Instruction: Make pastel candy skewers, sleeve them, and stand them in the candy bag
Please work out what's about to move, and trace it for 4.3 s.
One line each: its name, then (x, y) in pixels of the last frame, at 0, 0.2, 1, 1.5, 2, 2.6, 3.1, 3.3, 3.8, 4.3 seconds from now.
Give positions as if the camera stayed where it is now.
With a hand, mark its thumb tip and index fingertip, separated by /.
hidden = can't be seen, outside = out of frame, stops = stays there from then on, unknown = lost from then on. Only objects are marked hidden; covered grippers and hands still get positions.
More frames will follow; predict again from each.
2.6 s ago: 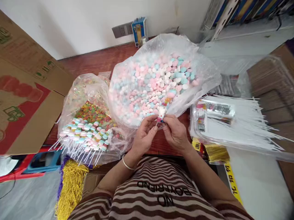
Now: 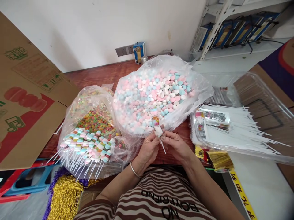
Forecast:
pastel candy skewer in printed sleeve: (158, 128) (157, 131) (165, 139) (151, 126) (150, 126) (149, 128) (148, 127) (148, 127) (145, 133) (145, 136)
left hand: (161, 137)/(164, 133) (163, 139)/(164, 135) (166, 148)/(165, 148) (156, 134)/(156, 134) (160, 135)/(160, 131) (160, 138)/(158, 125) (158, 131)/(154, 127) (156, 131)/(154, 126) (143, 124)/(145, 117) (135, 114)/(142, 117)
right hand: (161, 137)/(161, 142) (160, 139)/(158, 140) (169, 127)/(164, 131) (160, 143)/(159, 144) (160, 147)/(154, 137) (159, 151)/(158, 159) (157, 152)/(157, 161) (156, 153)/(157, 162) (156, 154)/(152, 153) (156, 152)/(156, 159)

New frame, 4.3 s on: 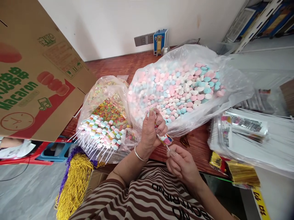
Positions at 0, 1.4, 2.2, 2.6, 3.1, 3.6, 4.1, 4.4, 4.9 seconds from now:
pastel candy skewer in printed sleeve: (159, 132) (163, 126) (172, 117) (185, 123) (183, 123) (180, 122) (181, 127) (179, 132) (176, 135)
left hand: (153, 107)/(159, 112) (176, 122)/(173, 121) (173, 128)/(173, 134) (182, 137)/(179, 142) (180, 135)/(181, 141) (184, 137)/(180, 135) (184, 142)/(178, 140) (185, 143)/(181, 138) (178, 137)/(176, 134)
right hand: (169, 150)/(167, 158) (171, 146)/(168, 143) (175, 142)/(171, 140) (180, 131)/(174, 126) (188, 132)/(179, 129) (185, 137)/(182, 139) (186, 141)/(184, 146) (189, 143)/(185, 142) (185, 148)/(183, 148)

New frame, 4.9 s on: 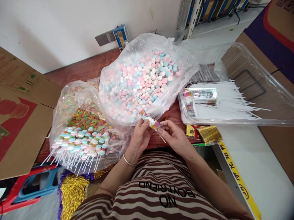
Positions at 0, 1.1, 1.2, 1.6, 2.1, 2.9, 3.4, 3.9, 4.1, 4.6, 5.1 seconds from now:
pastel candy skewer in printed sleeve: (149, 120) (145, 118) (145, 119) (146, 117) (148, 117) (148, 113) (153, 111) (154, 110) (152, 111) (152, 113) (115, 115)
left hand: (150, 120)/(150, 119) (150, 120)/(146, 116) (147, 118)/(144, 114) (139, 106)/(142, 107) (142, 105)/(146, 107) (153, 109)/(150, 106) (161, 116)/(161, 111) (160, 119)/(165, 116) (159, 117)/(161, 115) (161, 124)/(162, 122) (129, 126)/(127, 126)
right hand: (158, 129)/(158, 129) (158, 127)/(155, 124) (158, 128)/(154, 127) (156, 131)/(149, 123) (157, 129)/(151, 121) (156, 129)/(149, 121) (161, 117)/(160, 119) (161, 121)/(158, 124) (159, 121)/(158, 125) (159, 124)/(159, 130) (174, 131)/(172, 133)

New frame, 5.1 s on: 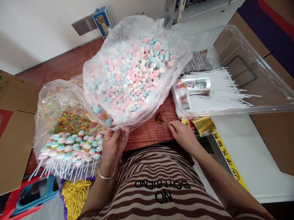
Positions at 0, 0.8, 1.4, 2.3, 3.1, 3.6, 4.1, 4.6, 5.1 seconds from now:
pastel candy skewer in printed sleeve: (104, 117) (155, 122) (151, 117) (146, 113) (145, 111) (157, 122) (154, 125) (152, 123) (151, 129)
gold twist tie: hidden hidden (144, 129) (143, 127) (143, 124) (151, 122) (163, 119) (155, 125) (154, 130)
left hand: (121, 128)/(119, 128) (141, 130)/(145, 132) (142, 129)/(145, 123) (145, 126)/(143, 126) (145, 122)/(147, 126) (149, 126)/(150, 121) (134, 141)/(161, 143) (156, 140)/(171, 146) (158, 128)/(137, 106)
right hand: (169, 125)/(168, 128) (151, 126)/(152, 132) (146, 132)/(148, 138) (145, 126)/(146, 124) (145, 124)/(147, 127) (151, 127)/(153, 128) (166, 130)/(159, 132) (157, 130)/(160, 133) (153, 127)/(158, 130)

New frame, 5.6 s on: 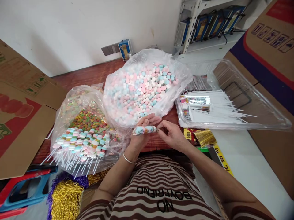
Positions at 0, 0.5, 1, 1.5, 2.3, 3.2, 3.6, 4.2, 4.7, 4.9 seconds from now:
pastel candy skewer in printed sleeve: (145, 130) (146, 128) (137, 125) (137, 122) (139, 124) (88, 180) hidden hidden hidden hidden
gold twist tie: (158, 130) (155, 135) (144, 134) (146, 136) hidden hidden hidden hidden hidden hidden
left hand: (150, 118)/(154, 115) (137, 119)/(146, 115) (133, 112)/(136, 114) (142, 117)/(143, 121) (139, 118)/(144, 119) (85, 168)/(97, 164) unknown
right hand: (158, 130)/(160, 134) (155, 134)/(158, 139) (153, 143)/(150, 140) (151, 142)/(150, 146) (146, 131)/(148, 134) (142, 141)/(142, 138) (141, 145)/(140, 145) (196, 104)/(196, 103) (184, 106)/(189, 103) (185, 101)/(187, 103)

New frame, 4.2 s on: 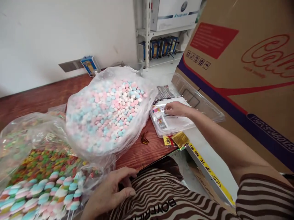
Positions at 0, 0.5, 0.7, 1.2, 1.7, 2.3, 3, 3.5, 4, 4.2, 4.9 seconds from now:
clear printed candy sleeve: (159, 117) (159, 117) (158, 113) (158, 113) (158, 118) (148, 133) (123, 135) (125, 149) (127, 147) (123, 147) (122, 149)
left hand: (135, 191)/(138, 174) (137, 181)/(140, 170) (139, 179)/(141, 168) (143, 176)/(146, 168) (173, 170)/(170, 137) (146, 142)/(145, 133) (126, 139)/(123, 139) (128, 143)/(124, 145) (131, 143)/(125, 143) (123, 143)/(120, 147) (124, 145)/(123, 143)
right hand: (166, 112)/(166, 111) (158, 115)/(160, 112) (157, 111)/(159, 112) (164, 105)/(162, 107) (165, 115)/(167, 117) (145, 139)/(149, 139) (146, 135)/(144, 127) (136, 145)/(145, 149) (132, 146)/(137, 147) (138, 139)/(139, 146) (132, 155)/(126, 151)

